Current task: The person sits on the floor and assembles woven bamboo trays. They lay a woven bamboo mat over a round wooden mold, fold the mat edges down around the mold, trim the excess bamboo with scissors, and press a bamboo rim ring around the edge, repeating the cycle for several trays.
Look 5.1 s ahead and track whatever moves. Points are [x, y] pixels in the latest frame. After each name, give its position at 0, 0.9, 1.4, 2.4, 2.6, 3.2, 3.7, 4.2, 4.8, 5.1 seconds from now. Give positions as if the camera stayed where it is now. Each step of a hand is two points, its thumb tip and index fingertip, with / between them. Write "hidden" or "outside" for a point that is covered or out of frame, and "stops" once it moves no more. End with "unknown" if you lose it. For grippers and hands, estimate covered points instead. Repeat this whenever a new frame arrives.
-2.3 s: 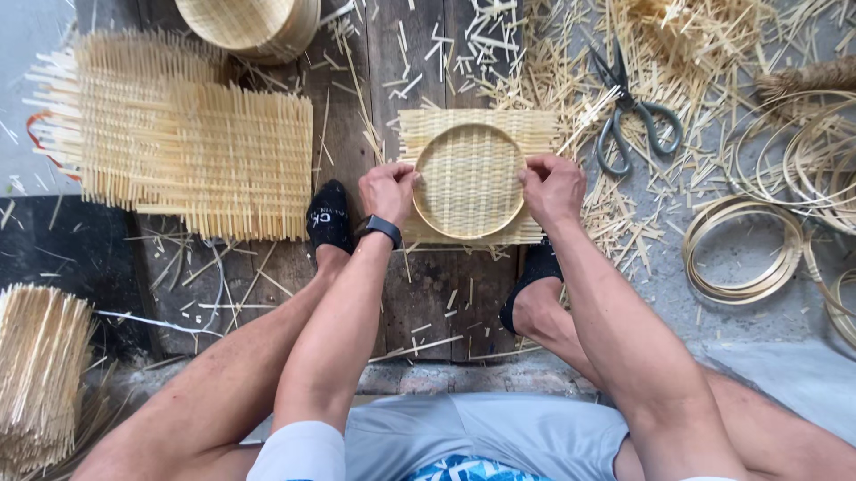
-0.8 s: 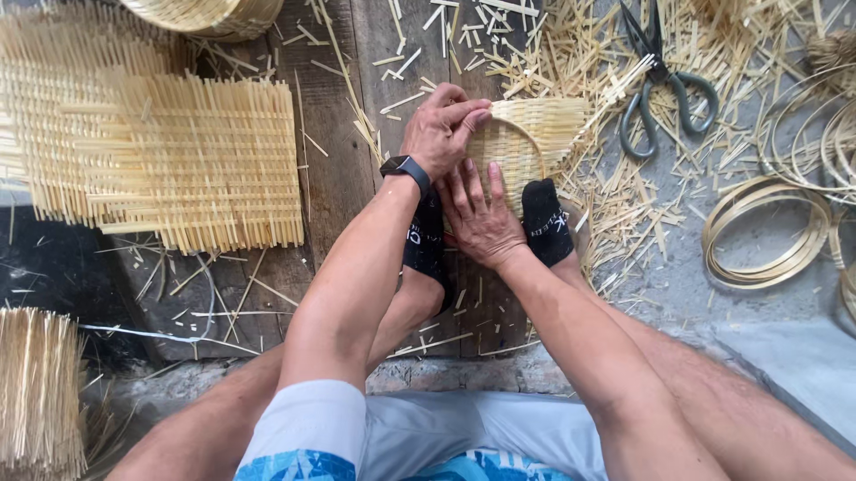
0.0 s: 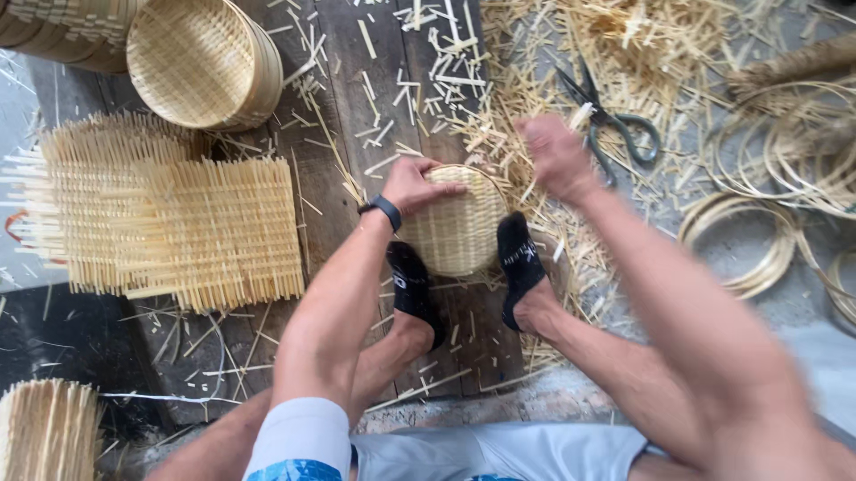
large metal scissors: [601, 118] [603, 159] [603, 120] [533, 191] [543, 184] [534, 175] [517, 184] [524, 170] [506, 173] [504, 169]
woven bamboo mat: [452, 220] [454, 198] [451, 200] [461, 203] [462, 202] [449, 200] [455, 209] [444, 202] stops
bamboo rim ring: [452, 220] [448, 201] [444, 204] [461, 201] [460, 201] [448, 200] [457, 208] [446, 202] stops
left hand: [466, 178]/[450, 162] [480, 210]/[442, 162] [474, 227]/[429, 165] [490, 217]/[457, 169] [485, 223]/[463, 168] [481, 220]/[434, 163] [470, 241]/[477, 177] [467, 240]/[460, 173] [477, 237]/[459, 170] [459, 247]/[474, 184]
right hand: [519, 122]/[510, 126] [605, 201]/[609, 190] [578, 136]/[589, 145] [553, 208]/[573, 189] [554, 196]/[581, 187] [554, 180]/[565, 172] [548, 183]/[566, 165] [552, 169]/[562, 170] [540, 185]/[556, 162] [532, 179]/[558, 157]

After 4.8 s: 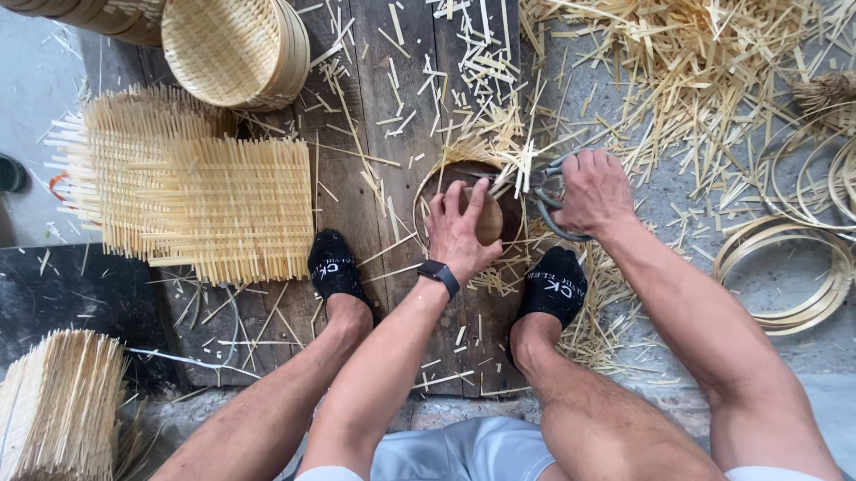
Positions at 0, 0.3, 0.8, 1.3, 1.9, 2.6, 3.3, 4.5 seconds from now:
large metal scissors: [535, 183] [533, 178] [547, 181] [575, 166] [559, 198] [596, 174] [614, 158] [614, 158]
round dark wooden mold: [469, 214] [471, 210] [469, 212] [469, 214] [468, 212] [471, 209] [479, 215] [498, 211]
woven bamboo mat: [469, 214] [471, 210] [469, 212] [469, 214] [468, 212] [471, 209] [479, 215] [478, 197]
bamboo rim ring: [469, 214] [470, 210] [469, 212] [469, 214] [468, 212] [471, 209] [479, 215] [479, 197]
left hand: [496, 248]/[484, 179] [476, 256]/[498, 194] [481, 256]/[498, 197] [483, 232]/[469, 164] [481, 210]/[442, 168] [478, 180]/[435, 144] [446, 160]/[430, 155] [469, 224]/[459, 192]
right hand: [569, 199]/[589, 176] [561, 192]/[592, 171] [578, 190]/[594, 186] [586, 186]/[611, 199] [587, 204]/[596, 206] [597, 194]/[621, 199] [527, 219]/[530, 223] [489, 232]/[518, 192]

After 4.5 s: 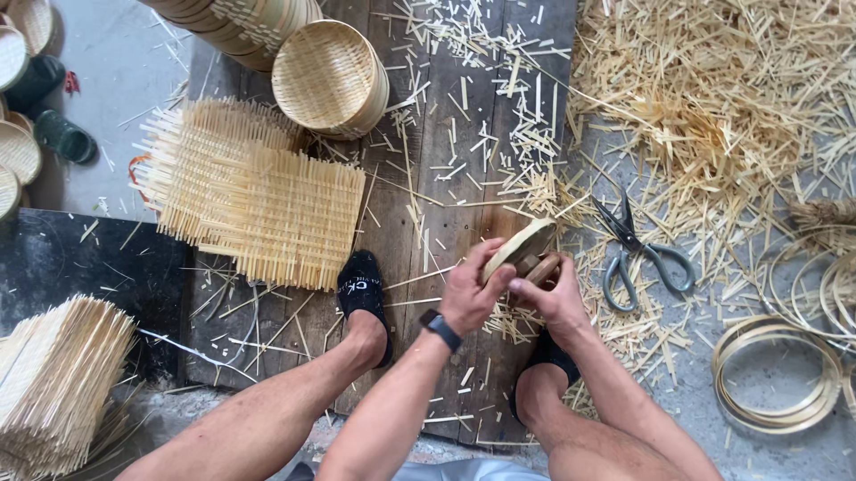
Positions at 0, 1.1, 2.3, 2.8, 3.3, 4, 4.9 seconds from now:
round dark wooden mold: [532, 265] [501, 252] [516, 258] [509, 254] [493, 259] hidden hidden
woven bamboo mat: [515, 250] [324, 89] stops
bamboo rim ring: [516, 250] [324, 89] stops
woven bamboo mat: [294, 216] [296, 212] [212, 188] [218, 184] [406, 183] [487, 259] [491, 261]
woven bamboo mat: hidden [297, 215] [215, 193] [217, 191] [220, 208] stops
left hand: [505, 271]/[497, 243] [288, 241]/[264, 270] [171, 230]/[123, 247] [261, 227]/[232, 206] [376, 267]/[392, 243] [439, 265]/[426, 249] [367, 244]/[323, 220]
right hand: [516, 284]/[543, 254] [526, 260]/[519, 250] [549, 272]/[547, 280] [542, 273]/[537, 286] [579, 252]/[557, 251] [530, 273]/[544, 260] [797, 434]/[804, 441]

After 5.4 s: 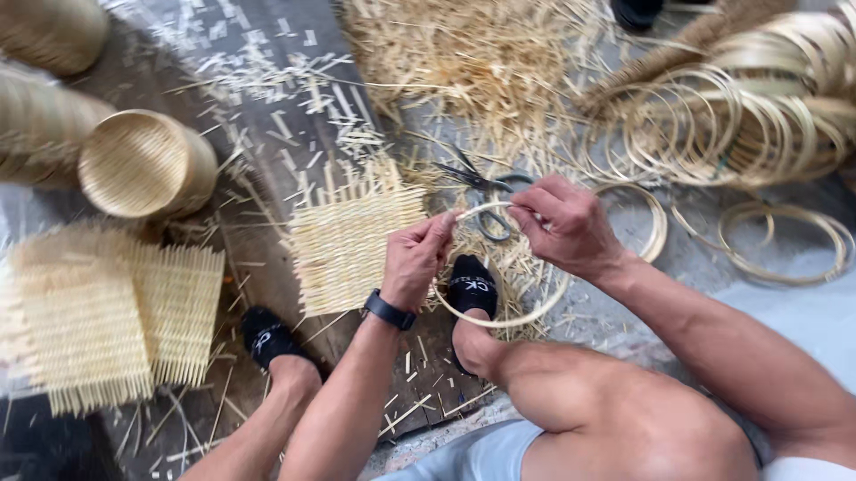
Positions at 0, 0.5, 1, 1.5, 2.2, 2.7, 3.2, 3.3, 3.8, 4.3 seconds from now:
woven bamboo mat: [358, 244] [358, 244] [358, 244] [358, 244] [358, 244] [358, 244] [358, 244] [358, 244] [358, 244] [372, 222]
bamboo rim ring: [503, 265] [455, 331] [385, 253] [367, 251] [373, 243] [368, 240] [370, 239] [369, 237] [370, 244] [373, 236]
left hand: [444, 222]/[454, 222] [367, 233]/[391, 285] [306, 229]/[328, 236] [294, 222]/[300, 244] [328, 251]/[320, 248] [330, 254]/[319, 249] [329, 251]/[320, 249] [328, 251]/[321, 247] [332, 260]/[323, 255] [348, 198]/[350, 195]
right hand: [517, 216]/[518, 208] [400, 280]/[397, 275] [429, 183]/[415, 205] [416, 209]/[407, 230] [416, 222]/[417, 213] [406, 212]/[406, 206] [404, 211]/[406, 204] [403, 211]/[405, 204] [388, 235]/[385, 202] [372, 307]/[346, 259]

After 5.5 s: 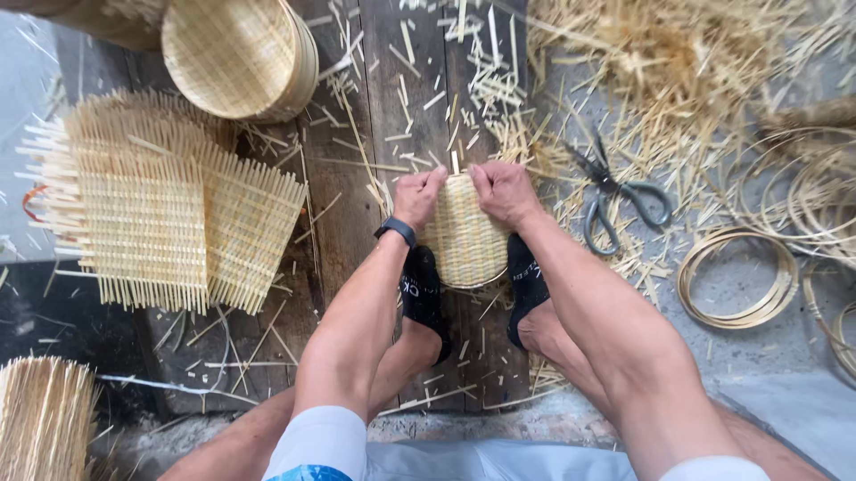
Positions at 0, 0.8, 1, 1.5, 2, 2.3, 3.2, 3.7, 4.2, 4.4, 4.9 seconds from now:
large metal scissors: [609, 186] [605, 183] [603, 190] [576, 247] [553, 212] [561, 202] [548, 201] [537, 200] [551, 202] stops
woven bamboo mat: [468, 230] [481, 224] [482, 222] [477, 211] [487, 221] [485, 220] [485, 234] [486, 230] stops
bamboo rim ring: [468, 230] [480, 219] [478, 221] [473, 211] [486, 220] [483, 220] [481, 233] [483, 230] stops
left hand: [451, 154]/[445, 177] [487, 253]/[493, 220] [506, 254]/[509, 188] [508, 232]/[468, 177] [506, 251]/[486, 185] [513, 249]/[496, 187] [505, 266]/[509, 203] [504, 261]/[490, 195] [492, 268]/[493, 203] [503, 250]/[476, 195] [479, 265]/[494, 201]
right hand: [470, 162]/[480, 182] [598, 229]/[628, 192] [599, 233]/[626, 203] [561, 268]/[585, 248] [575, 231]/[595, 218] [568, 221]/[593, 207] [578, 207]/[588, 199] [569, 207]/[587, 197] [579, 203]/[590, 206] [567, 213]/[588, 193] [572, 206]/[585, 202]

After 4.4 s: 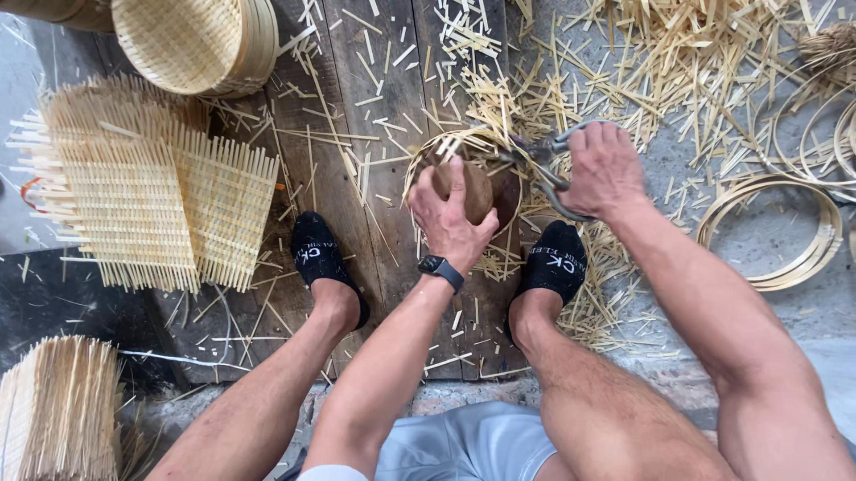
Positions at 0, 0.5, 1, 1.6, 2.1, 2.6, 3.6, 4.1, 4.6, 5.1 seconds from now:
large metal scissors: [538, 158] [536, 154] [539, 146] [533, 155] [527, 161] [639, 113] stops
round dark wooden mold: [464, 190] [462, 192] [458, 191] [458, 195] [456, 200] [471, 207] [476, 196] [470, 177] [497, 186] [545, 186]
woven bamboo mat: [464, 190] [462, 192] [458, 191] [458, 195] [456, 200] [471, 207] [476, 196] [470, 177] [482, 167] [443, 160]
bamboo rim ring: [464, 190] [462, 192] [458, 191] [458, 195] [456, 200] [471, 207] [476, 196] [470, 177] [482, 167] [443, 160]
left hand: [494, 215]/[456, 155] [469, 232]/[478, 160] [481, 233]/[464, 157] [486, 225]/[466, 151] [462, 241]/[488, 178] [459, 145]/[448, 143] [423, 180]/[418, 177] [445, 209]/[447, 208] [462, 171]/[469, 164] [400, 193]/[400, 187]
right hand: [568, 169]/[592, 145] [576, 162]/[591, 156] [567, 156]/[592, 158] [553, 173]/[586, 152] [561, 179]/[582, 167] [538, 186]/[548, 172] [524, 196]/[522, 195] [509, 204]/[514, 207] [476, 215]/[507, 180] [562, 212]/[556, 173]

